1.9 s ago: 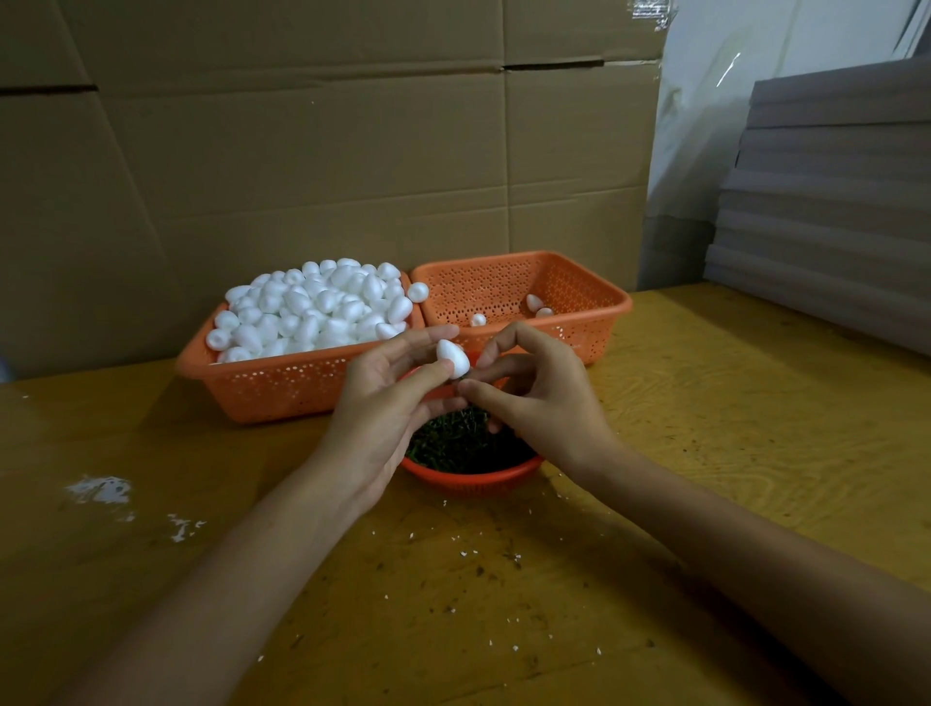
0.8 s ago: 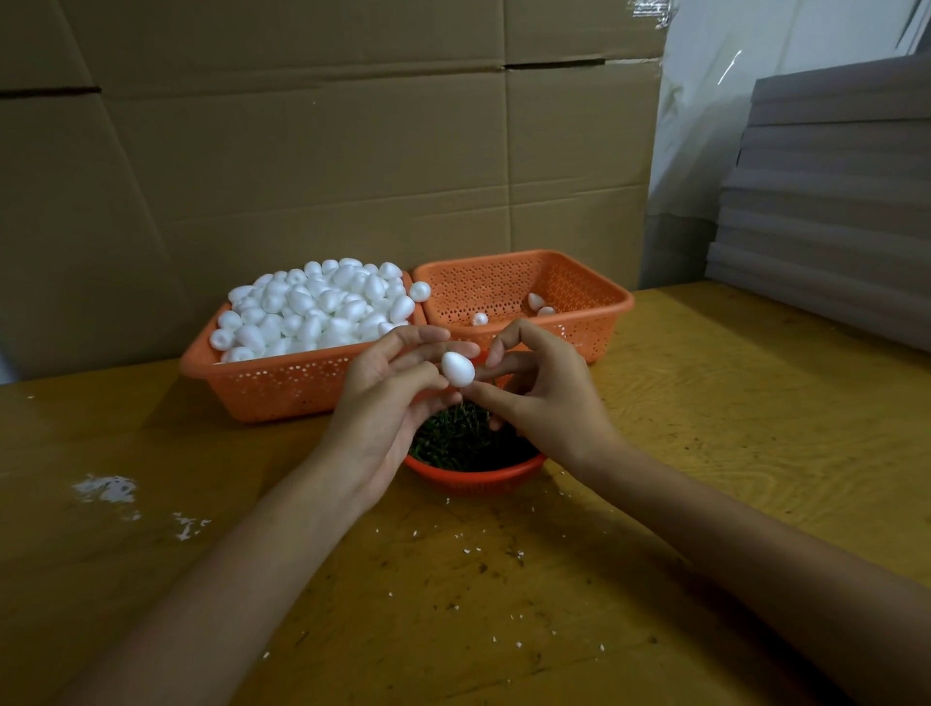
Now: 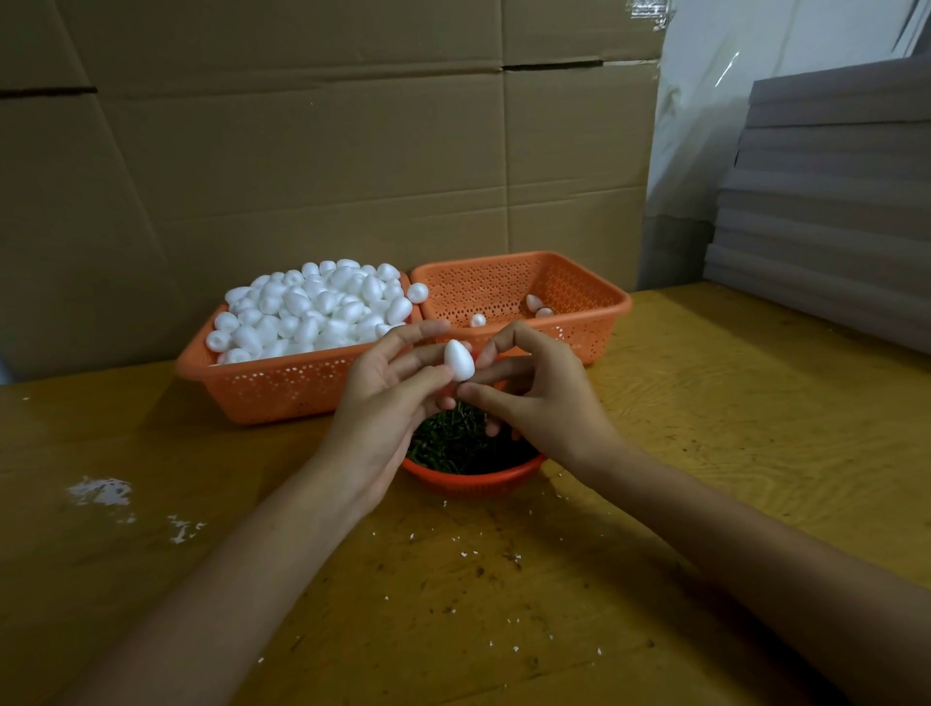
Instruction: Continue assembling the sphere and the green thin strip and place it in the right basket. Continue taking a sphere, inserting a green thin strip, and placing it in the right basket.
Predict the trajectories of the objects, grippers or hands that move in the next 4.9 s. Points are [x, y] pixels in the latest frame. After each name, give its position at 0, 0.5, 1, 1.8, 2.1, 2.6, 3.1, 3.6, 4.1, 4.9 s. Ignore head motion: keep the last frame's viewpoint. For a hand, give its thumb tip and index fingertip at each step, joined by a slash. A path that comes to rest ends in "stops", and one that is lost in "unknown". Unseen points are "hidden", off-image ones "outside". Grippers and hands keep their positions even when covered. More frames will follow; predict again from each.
white foam egg: [458, 360] [558, 290] [580, 297] hidden hidden hidden hidden hidden hidden hidden
round red basket of green strips: [471, 435] [481, 421] [509, 429] [507, 432] [502, 429] [479, 418] stops
left hand: [454, 364]/[449, 325] [523, 408]/[523, 418] [576, 490]/[593, 483] [567, 475]/[572, 492] [554, 470]/[567, 479] [525, 460]/[547, 454] [461, 390]/[460, 367] [394, 351]/[392, 326] [386, 351]/[387, 320] [408, 341]/[374, 319]
right hand: [464, 390]/[489, 367] [562, 312]/[573, 309] [599, 303]/[602, 299] [602, 307]/[601, 292] [594, 301]/[592, 290] [479, 394]/[522, 432] [475, 424]/[478, 439] [474, 424]/[463, 437] [475, 424]/[464, 437] [487, 434]/[473, 429]

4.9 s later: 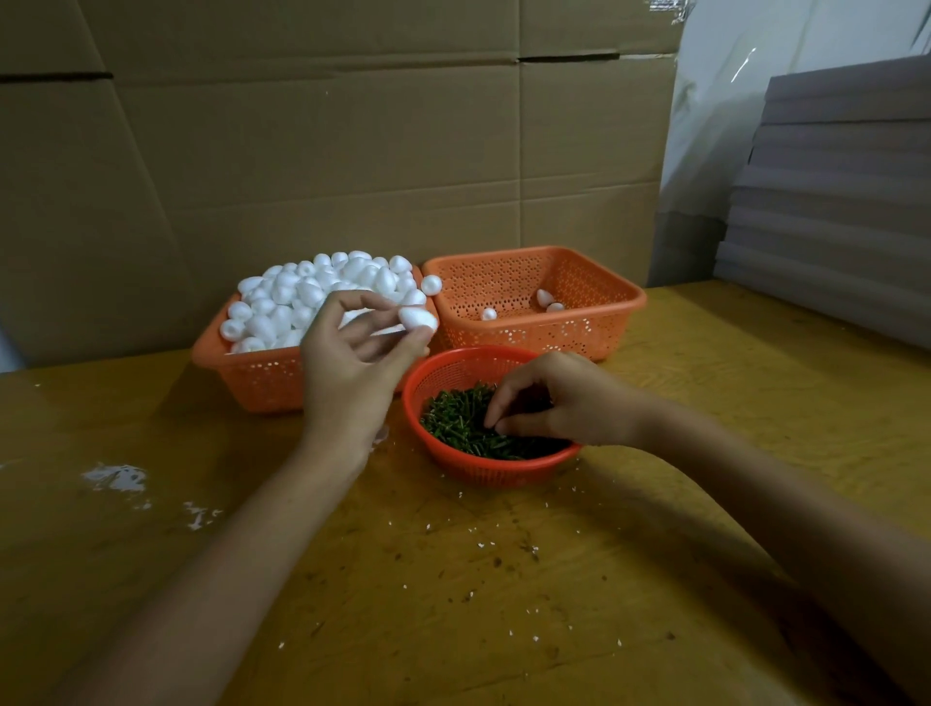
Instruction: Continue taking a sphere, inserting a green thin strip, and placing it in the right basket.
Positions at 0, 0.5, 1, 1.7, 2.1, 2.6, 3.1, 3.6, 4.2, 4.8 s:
white foam egg: [417, 317] [431, 341] [431, 349] [440, 362] [439, 366] [444, 376] [443, 373] [437, 364] [431, 353] [432, 358]
left hand: [427, 332]/[393, 309] [438, 360]/[423, 329] [440, 375]/[423, 340] [447, 385]/[439, 353] [447, 389]/[444, 355] [455, 398]/[460, 365] [460, 391]/[458, 356] [451, 379]/[446, 350] [443, 366]/[435, 339] [446, 366]/[426, 345]

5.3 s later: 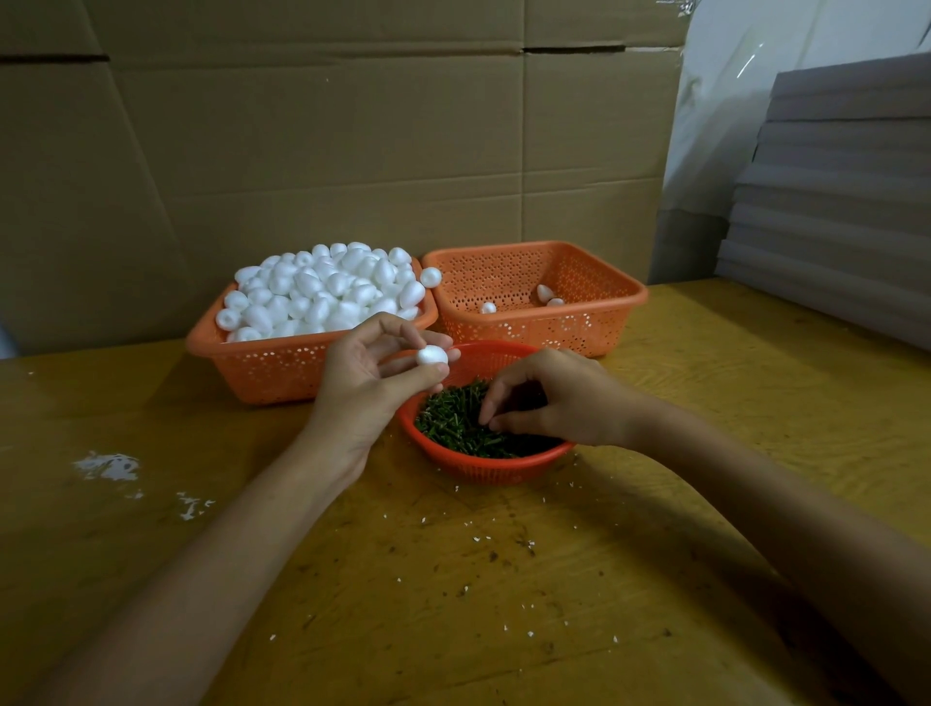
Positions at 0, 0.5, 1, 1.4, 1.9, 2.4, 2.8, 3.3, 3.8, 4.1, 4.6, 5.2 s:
white foam egg: [432, 357] [437, 363] [439, 366] [445, 361] [441, 359] [448, 362] [449, 365] [466, 374] [462, 358] [458, 356] [460, 365] [468, 381]
thin green strip: hidden hidden hidden [487, 381] [484, 372] [481, 362] [483, 372] [482, 395] [480, 375] [480, 374] [480, 382] [484, 399]
left hand: [447, 371]/[424, 351] [453, 385]/[430, 359] [458, 388]/[436, 361] [462, 372]/[435, 351] [454, 364]/[443, 342] [457, 372]/[450, 352] [461, 374]/[453, 354] [476, 390]/[469, 359] [471, 381]/[461, 341] [472, 376]/[451, 343] [475, 383]/[454, 354] [480, 402]/[464, 369]
right hand: [493, 423]/[480, 419] [494, 423]/[480, 418] [494, 404]/[474, 393] [497, 381]/[495, 390] [498, 383]/[498, 371] [501, 374]/[494, 360] [498, 378]/[495, 368] [492, 395]/[505, 365] [491, 378]/[511, 357] [493, 371]/[512, 354] [491, 377]/[511, 358] [496, 392]/[510, 364]

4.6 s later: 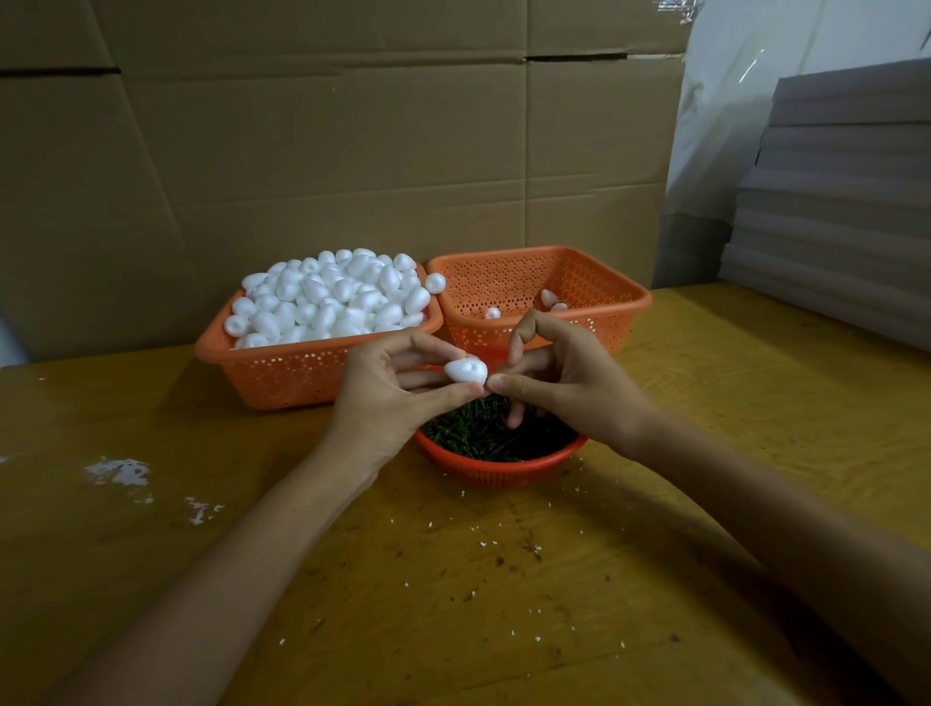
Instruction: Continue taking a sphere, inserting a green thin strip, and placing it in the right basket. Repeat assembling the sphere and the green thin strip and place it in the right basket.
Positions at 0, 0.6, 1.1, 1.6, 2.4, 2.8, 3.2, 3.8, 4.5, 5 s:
white foam egg: [465, 371] [474, 387] [478, 381] [485, 391] [480, 374] [493, 354] [588, 288] [592, 293] hidden hidden
left hand: [481, 389]/[460, 360] [486, 407]/[470, 375] [494, 403]/[476, 331] [488, 413]/[478, 349] [487, 396]/[476, 354] [497, 384]/[475, 329] [559, 481]/[532, 451] [554, 478]/[532, 447] [533, 460]/[518, 454] [532, 456]/[520, 456]
right hand: [497, 382]/[516, 363] [502, 398]/[515, 369] [496, 406]/[502, 368] [494, 405]/[493, 362] [494, 410]/[487, 357] [505, 383]/[515, 350] [581, 314]/[602, 310] [599, 312]/[608, 307] [488, 392]/[481, 415] [490, 391]/[501, 433]

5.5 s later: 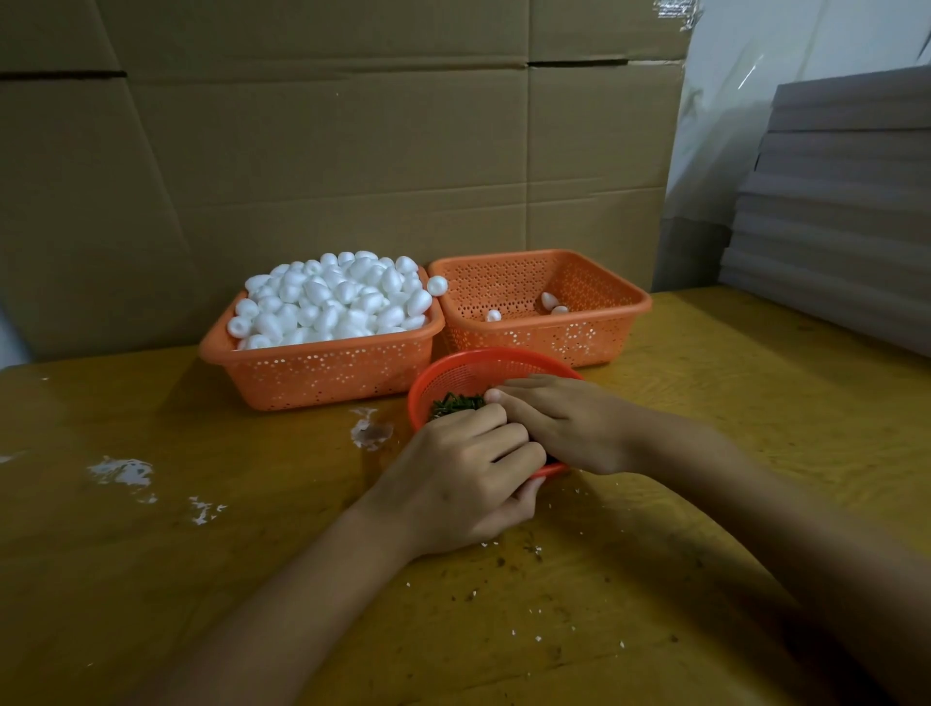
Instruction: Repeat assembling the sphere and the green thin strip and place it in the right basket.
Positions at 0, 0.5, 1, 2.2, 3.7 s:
white foam egg: hidden hidden hidden [338, 315] [522, 361]
left hand: [534, 458]/[519, 460] [533, 459]/[519, 460] [378, 284]/[368, 272] [362, 327]/[348, 310] [512, 354]/[536, 340]
right hand: [490, 394]/[488, 434] [489, 394]/[501, 444] [463, 447]/[501, 450] [466, 451]/[500, 451] [479, 452]/[491, 440]

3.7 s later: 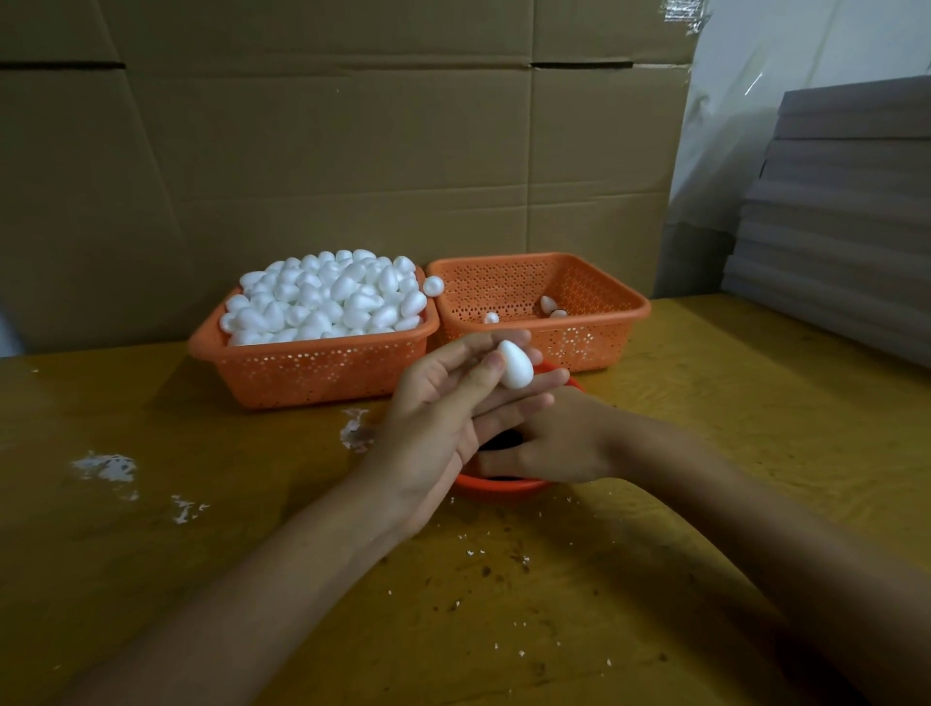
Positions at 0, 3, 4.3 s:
white foam egg: [514, 364] [552, 402] [545, 400]
left hand: [503, 357]/[528, 342] [556, 396]/[556, 369] [554, 424]/[556, 391]

